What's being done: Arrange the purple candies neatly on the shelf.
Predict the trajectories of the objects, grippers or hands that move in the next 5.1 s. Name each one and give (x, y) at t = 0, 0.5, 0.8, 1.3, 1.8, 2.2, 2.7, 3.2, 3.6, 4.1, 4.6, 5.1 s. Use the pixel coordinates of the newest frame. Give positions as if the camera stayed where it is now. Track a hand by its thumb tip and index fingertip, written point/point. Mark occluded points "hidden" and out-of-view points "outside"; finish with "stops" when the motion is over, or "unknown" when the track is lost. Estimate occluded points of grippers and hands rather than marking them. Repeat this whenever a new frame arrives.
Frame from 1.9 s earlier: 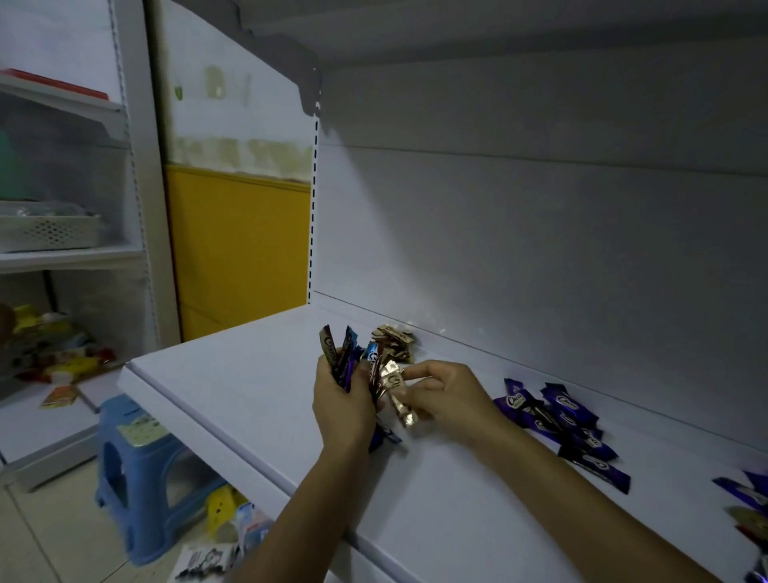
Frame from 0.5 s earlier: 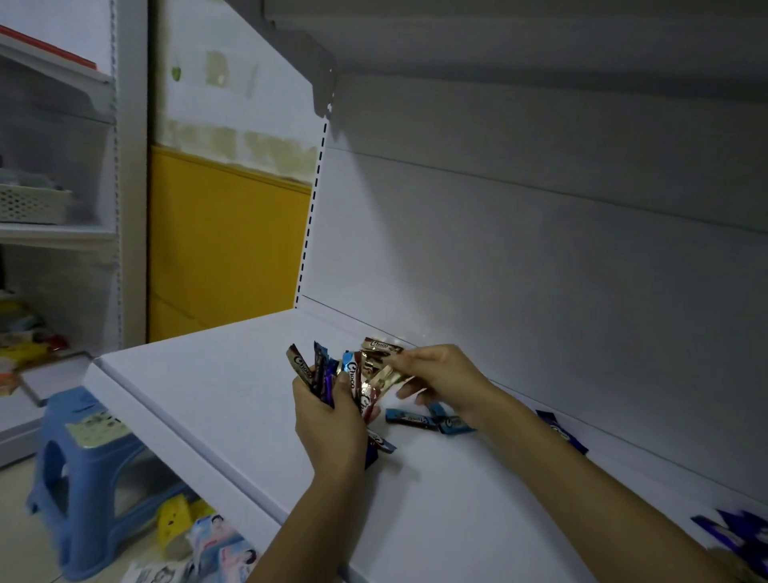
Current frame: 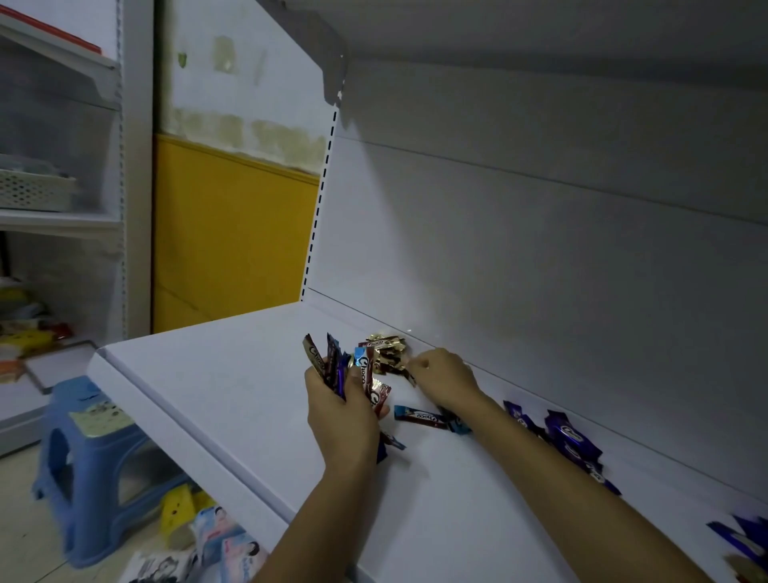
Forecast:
bunch of mixed candies: (346, 373) (347, 372) (382, 375) (378, 375) (385, 375) (367, 374) (365, 375) (378, 377) (398, 395) (383, 384) (394, 389) (394, 392)
blue and brown candy: (361, 363) (397, 362) (421, 384) (455, 414) (452, 411) (449, 408) (449, 408) (449, 408) (449, 408) (449, 408) hidden hidden
gold candy: hidden hidden hidden (400, 395) (414, 382) (445, 338) hidden hidden hidden hidden hidden hidden
gold candy: hidden hidden hidden hidden hidden (391, 393) (391, 385) (407, 372) (413, 374) (423, 378) hidden hidden
gold candy: (313, 355) (322, 353) (368, 350) (361, 352) (374, 354) (350, 353) (344, 354) (366, 354) (390, 360) (451, 346) hidden hidden
blue and brown candy: hidden hidden hidden hidden hidden hidden hidden hidden hidden (402, 363) (417, 375) (442, 388)
purple candy: (341, 376) (346, 379) (384, 381) (374, 386) (386, 386) (367, 385) (364, 381) (376, 388) (401, 401) (377, 395) (392, 393) (390, 393)
left hand: (346, 364)/(339, 356) (353, 363)/(345, 351) (398, 370)/(390, 349) (387, 373)/(385, 356) (401, 378)/(401, 352) (380, 375)/(380, 362) (376, 368)/(377, 358) (389, 381)/(395, 366) (420, 392)/(423, 375) (397, 374)/(400, 372) (415, 376)/(417, 365) (412, 376)/(415, 371)
right hand: (400, 351)/(416, 383) (402, 350)/(396, 356) (422, 369)/(413, 372) (436, 421)/(436, 400) (421, 377)/(412, 378) (447, 341)/(444, 336) (388, 357)/(386, 373) (410, 364)/(423, 393) (390, 362)/(385, 356) (456, 341)/(450, 345) (421, 351)/(408, 357) (452, 378)/(455, 376)

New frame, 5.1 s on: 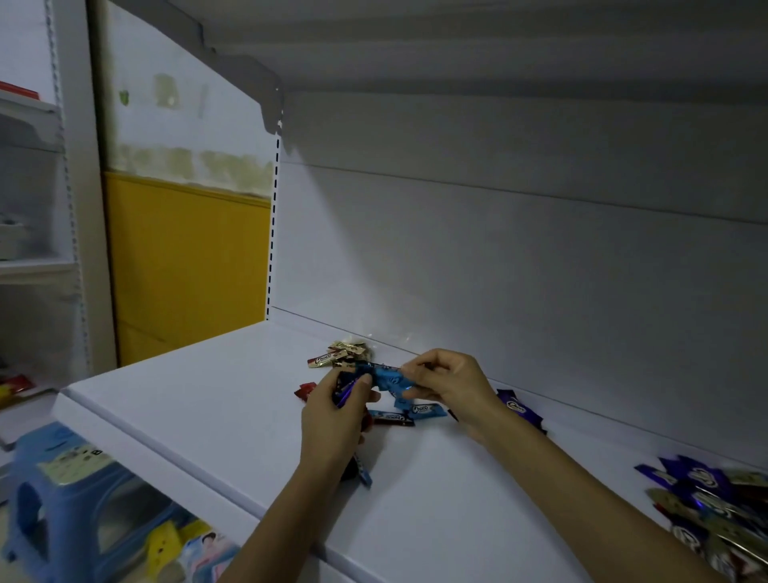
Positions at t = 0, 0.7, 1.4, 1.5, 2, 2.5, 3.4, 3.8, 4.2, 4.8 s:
bunch of mixed candies: (349, 389) (349, 391) (374, 403) (375, 404) (370, 402) (370, 406) (324, 409) (361, 409) (369, 414) (390, 417)
blue and brown candy: (390, 380) (406, 421) hidden hidden hidden hidden hidden hidden hidden hidden
blue and brown candy: hidden (385, 378) (398, 386) (402, 388) (422, 413) (431, 418) (431, 418) hidden hidden hidden
purple candy: (346, 391) (344, 395) (380, 401) (383, 400) (390, 389) (477, 357) hidden hidden hidden hidden
blue and brown candy: hidden hidden hidden hidden (364, 485) (366, 488) (351, 449) (391, 408) (403, 379) hidden
purple candy: hidden hidden hidden hidden hidden hidden hidden (369, 416) (380, 399) (420, 413)
blue and brown candy: hidden hidden hidden hidden hidden hidden hidden hidden (349, 397) (386, 414)
left hand: (363, 373)/(366, 369) (362, 378)/(369, 377) (398, 400)/(398, 385) (399, 401)/(397, 392) (389, 393)/(389, 388) (392, 391)/(392, 391) (324, 371)/(335, 382) (373, 382)/(392, 375) (381, 406)/(379, 392) (410, 417)/(416, 393)
right hand: (401, 370)/(403, 368) (412, 387)/(400, 380) (396, 389)/(385, 390) (398, 391)/(389, 403) (413, 403)/(406, 402) (480, 355)/(480, 353) (335, 469)/(344, 427) (381, 417)/(379, 394) (409, 382)/(409, 379) (416, 395)/(417, 390)

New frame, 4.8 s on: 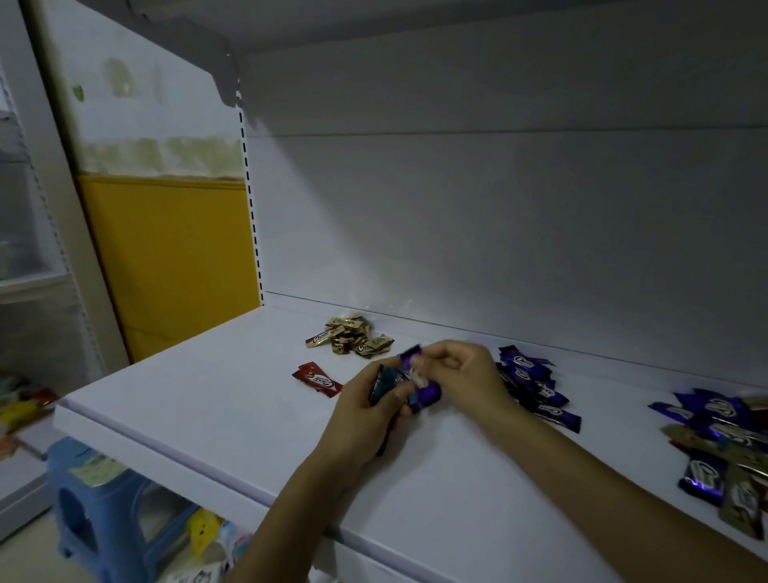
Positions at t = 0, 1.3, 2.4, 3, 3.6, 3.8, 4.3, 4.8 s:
purple candy: (420, 379) (543, 361) (543, 361) (543, 361) (543, 361) (543, 361) hidden hidden
blue and brown candy: (383, 385) (396, 372) (398, 370) hidden hidden hidden hidden hidden
gold candy: hidden (345, 387) (366, 320) hidden hidden hidden hidden hidden
left hand: (407, 385)/(411, 360) (327, 364)/(338, 341) (279, 403)/(277, 383) (331, 393)/(327, 365) outside/(702, 398) outside/(750, 403) outside outside
right hand: (413, 362)/(413, 357) (417, 385)/(403, 380) (372, 316)/(367, 321) (382, 354)/(388, 362) (763, 409)/(751, 404) outside outside outside

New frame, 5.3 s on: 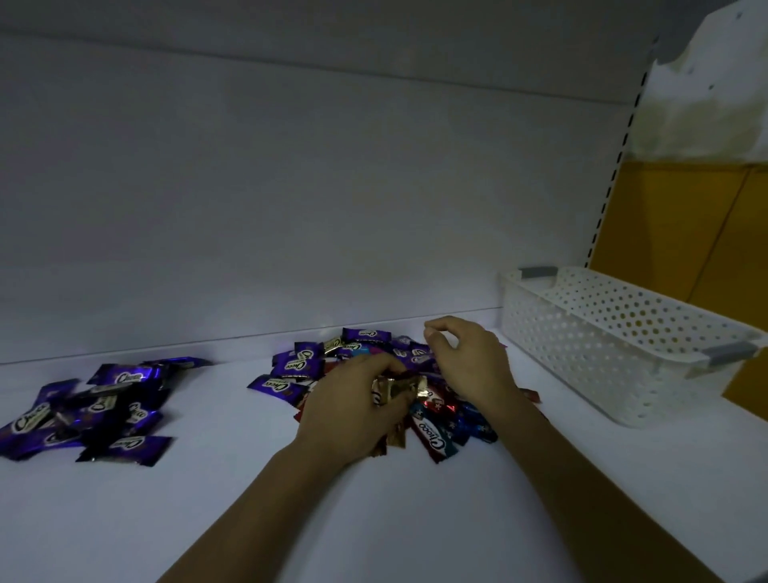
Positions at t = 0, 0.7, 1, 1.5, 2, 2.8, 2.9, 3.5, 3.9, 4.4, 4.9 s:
bunch of mostly gold candies: (390, 389) (312, 337) (261, 338) (90, 359) outside outside outside outside outside outside outside
blue and brown candy: hidden (357, 350) (330, 396) (244, 394) outside hidden hidden hidden hidden hidden hidden
purple candy: hidden (345, 313) (287, 311) (134, 308) outside outside outside hidden hidden hidden hidden
gold candy: hidden (310, 321) (254, 314) (74, 313) outside outside outside outside outside outside outside
magenta candy: hidden (298, 307) (236, 302) (53, 297) outside outside outside outside outside outside outside
left hand: (414, 388)/(410, 373) (336, 318)/(338, 319) (277, 310)/(278, 316) (103, 307)/(113, 322) outside outside outside outside outside outside outside
right hand: (429, 328)/(424, 322) (337, 346)/(337, 316) (321, 381)/(304, 371) (234, 380)/(219, 386) outside outside (9, 331)/outside (105, 353)/(130, 320) outside outside outside

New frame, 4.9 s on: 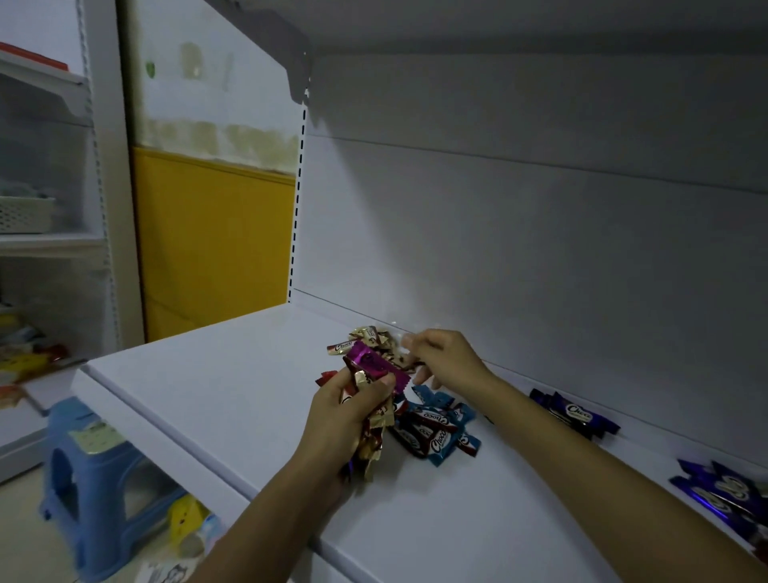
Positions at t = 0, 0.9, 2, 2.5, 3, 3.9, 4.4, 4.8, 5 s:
bunch of mostly gold candies: (371, 409) (333, 404) (496, 494) (350, 429) (348, 420) (348, 425) (352, 433) (351, 432) (339, 419)
magenta candy: (376, 364) (389, 338) (536, 530) stops
cream and red candy: hidden hidden (549, 471) (483, 411) (390, 347) hidden hidden hidden hidden
gold candy: hidden hidden hidden hidden hidden hidden (363, 386) (404, 305) hidden
blue and brown candy: hidden hidden hidden hidden hidden (378, 426) (383, 434) (381, 431) (365, 410)
left hand: (394, 377)/(399, 368) (331, 358)/(336, 367) (527, 479)/(562, 456) (366, 385)/(375, 373) (364, 383)/(373, 372) (376, 390)/(358, 343) (377, 403)/(375, 380) (366, 396)/(375, 378) (352, 380)/(355, 365)
right hand: (402, 337)/(400, 348) (397, 343)/(393, 336) (568, 471)/(568, 473) (507, 409)/(502, 410) (389, 332)/(380, 351) (411, 316)/(409, 316) (346, 394)/(361, 401) (424, 310)/(418, 320) (375, 338)/(371, 355)

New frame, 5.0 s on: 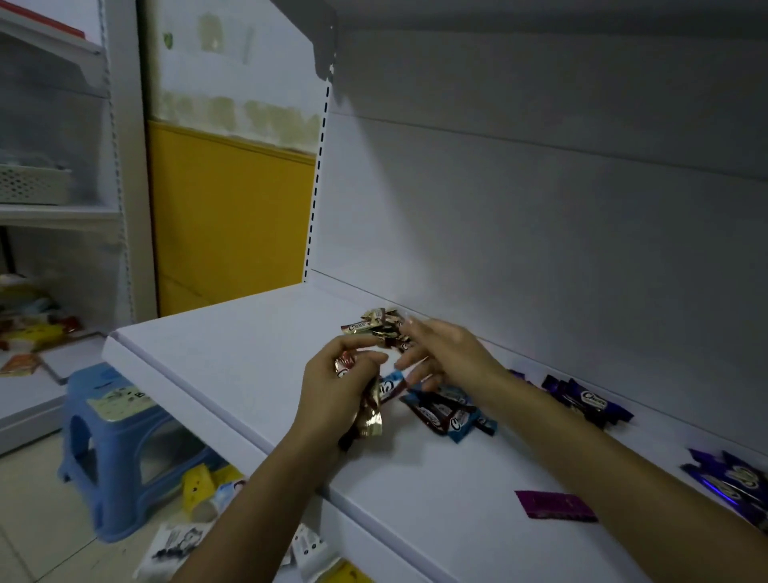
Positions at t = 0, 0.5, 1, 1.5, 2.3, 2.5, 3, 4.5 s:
bunch of mostly gold candies: (365, 393) (322, 370) (360, 368) (380, 386) (370, 366) (371, 362) (373, 378) (503, 383)
blue and brown candy: (390, 386) (309, 332) (370, 334) (444, 375) hidden hidden hidden hidden
gold candy: hidden hidden hidden (397, 389) (425, 310) (420, 317) hidden hidden
cream and red candy: hidden hidden hidden hidden (380, 349) (379, 344) (417, 305) hidden
purple candy: hidden hidden hidden hidden (384, 374) (382, 372) (380, 370) (520, 394)
left hand: (378, 356)/(382, 342) (294, 322)/(333, 328) (368, 338)/(374, 328) (393, 344)/(401, 341) (380, 342)/(396, 357) (378, 338)/(392, 352) (373, 336)/(389, 337) (504, 361)/(514, 363)
right hand: (402, 316)/(395, 333) (327, 349)/(318, 349) (375, 331)/(370, 341) (426, 341)/(427, 355) (415, 311)/(418, 321) (414, 302)/(423, 315) (424, 313)/(423, 310) (534, 391)/(520, 390)

